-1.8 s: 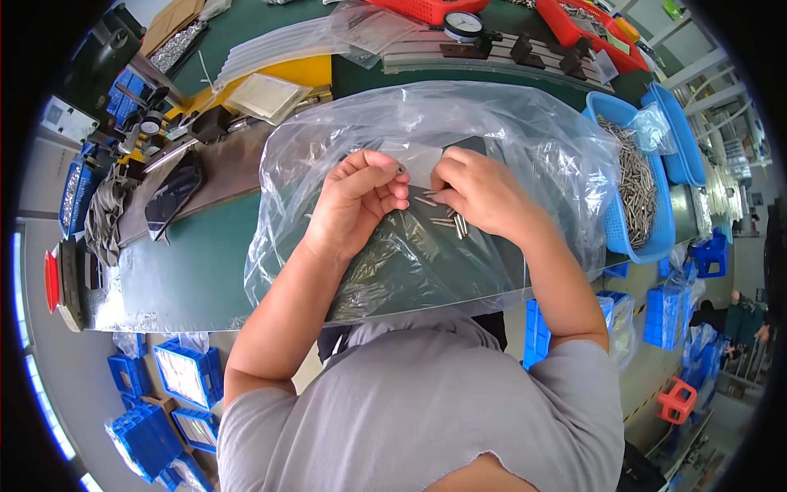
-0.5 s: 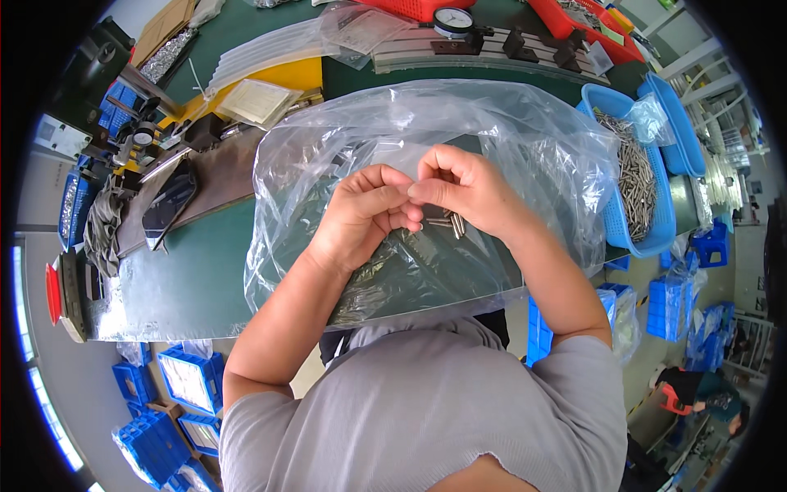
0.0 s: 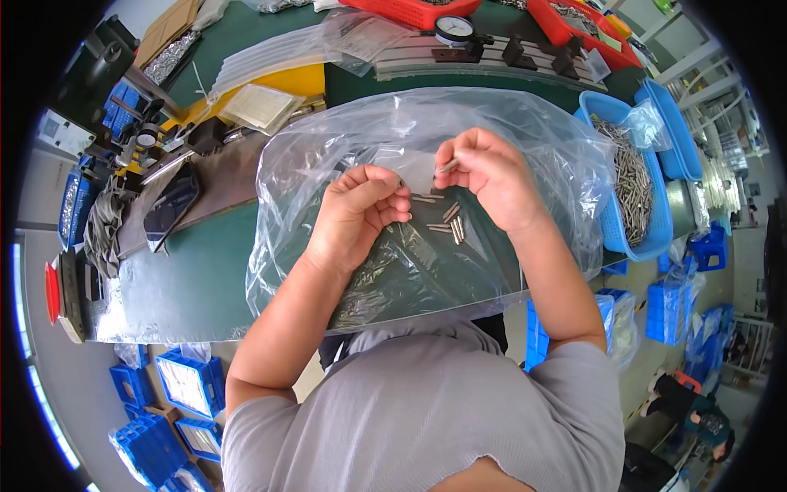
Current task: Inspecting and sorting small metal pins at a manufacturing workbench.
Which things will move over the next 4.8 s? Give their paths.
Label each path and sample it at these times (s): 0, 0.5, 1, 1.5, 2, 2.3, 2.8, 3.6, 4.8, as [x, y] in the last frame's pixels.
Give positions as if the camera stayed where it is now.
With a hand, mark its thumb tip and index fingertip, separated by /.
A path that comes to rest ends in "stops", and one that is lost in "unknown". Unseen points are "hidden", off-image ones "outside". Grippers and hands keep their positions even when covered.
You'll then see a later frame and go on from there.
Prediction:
small metal pin: [430, 196] [420, 193] [428, 183] [413, 189] [466, 179] hidden hidden hidden hidden
small metal pin: [423, 200] [423, 200] [423, 200] [423, 200] [423, 200] [422, 198] [420, 183] [472, 184] hidden
small metal pin: [450, 210] [450, 210] [450, 210] [450, 210] [450, 210] [450, 210] [450, 210] [450, 210] [417, 188]
right hand: [460, 151]/[449, 153] [434, 193]/[431, 185] [441, 179]/[440, 176] [423, 189]/[424, 185] [460, 156]/[451, 154] [440, 204]/[438, 192] [438, 179]/[441, 179] [471, 149]/[462, 158] [432, 186]/[435, 183]

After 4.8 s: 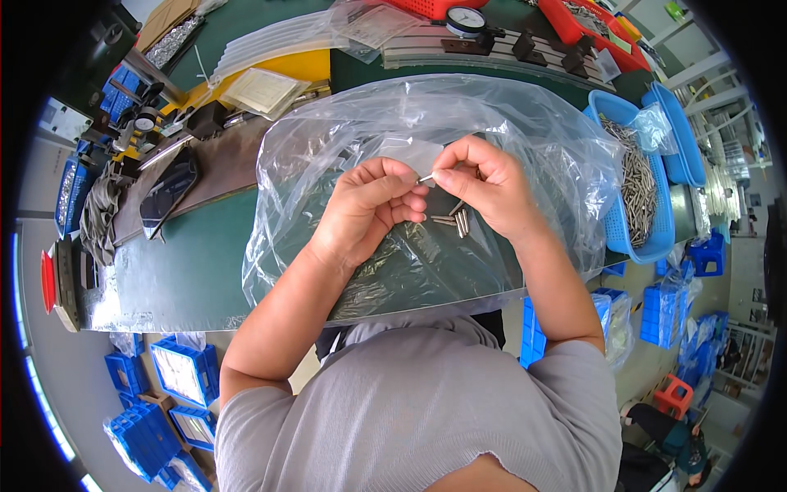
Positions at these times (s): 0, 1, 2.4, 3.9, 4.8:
small metal pin: [456, 208] [458, 206] [431, 172] hidden hidden
small metal pin: [441, 218] [441, 218] [441, 218] hidden [422, 183]
right hand: [439, 178]/[442, 174] [472, 204]/[464, 194] [452, 165]/[451, 168] [449, 181]/[450, 172] [427, 181]/[436, 183]

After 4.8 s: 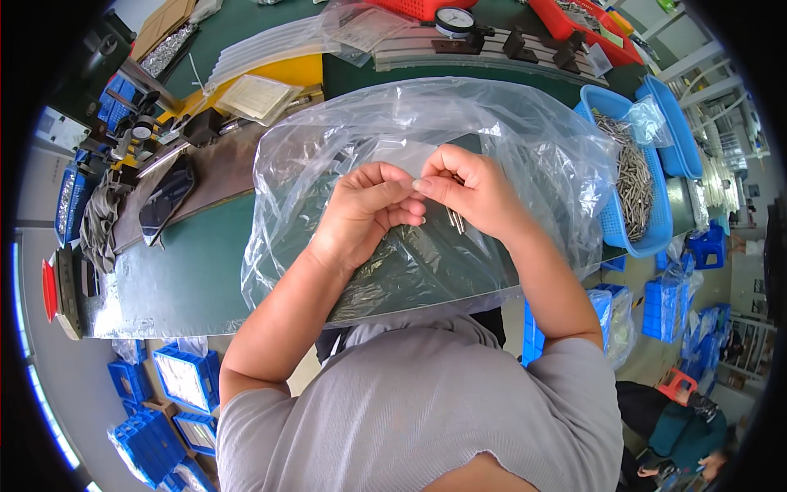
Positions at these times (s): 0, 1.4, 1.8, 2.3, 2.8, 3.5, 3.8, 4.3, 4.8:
small dark ring gauge: [412, 186] [405, 176] [401, 173] [411, 179] [414, 182] [410, 173] hidden hidden hidden
small metal pin: [442, 222] [442, 222] [416, 187] [422, 177] [418, 182] [461, 149] hidden hidden hidden
left hand: [405, 179]/[410, 181] [392, 171]/[397, 171] [388, 170]/[394, 171] [402, 172]/[404, 175] [403, 175]/[406, 179] [397, 168]/[401, 171] [396, 169]/[399, 170] [405, 163]/[404, 162] [410, 161]/[407, 163]
right hand: [422, 182]/[431, 184] [500, 205]/[500, 192] [432, 190]/[431, 180] [443, 175]/[447, 172] [426, 181]/[432, 180] [476, 141]/[464, 146] [450, 215]/[464, 195] [434, 171]/[436, 164] [437, 166]/[440, 164]

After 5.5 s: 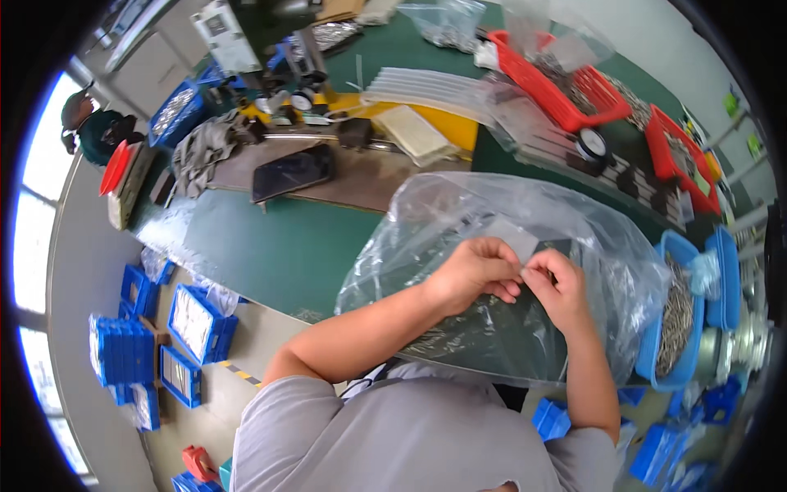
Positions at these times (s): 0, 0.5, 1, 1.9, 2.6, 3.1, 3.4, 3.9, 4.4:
small metal pin: [524, 269] [571, 254] hidden hidden hidden hidden hidden hidden hidden
small metal pin: [537, 313] [537, 313] [531, 295] [520, 261] hidden hidden hidden hidden hidden
small metal pin: [533, 304] [533, 304] [533, 304] [533, 304] [533, 304] [530, 267] [522, 264] [512, 268] [532, 262]
left hand: [515, 267]/[513, 264] [502, 247]/[504, 249] [500, 245]/[502, 248] [506, 253]/[509, 257] [500, 246]/[505, 248] [508, 255]/[510, 258] [497, 260]/[501, 260] [495, 260]/[500, 262] [491, 249]/[495, 253]
right hand: [526, 270]/[533, 270] [574, 243]/[565, 252] [520, 269]/[531, 263] [528, 261]/[527, 260] [542, 262]/[541, 262] [539, 263]/[536, 265] [531, 262]/[527, 259] [508, 273]/[512, 272] [533, 260]/[533, 258]

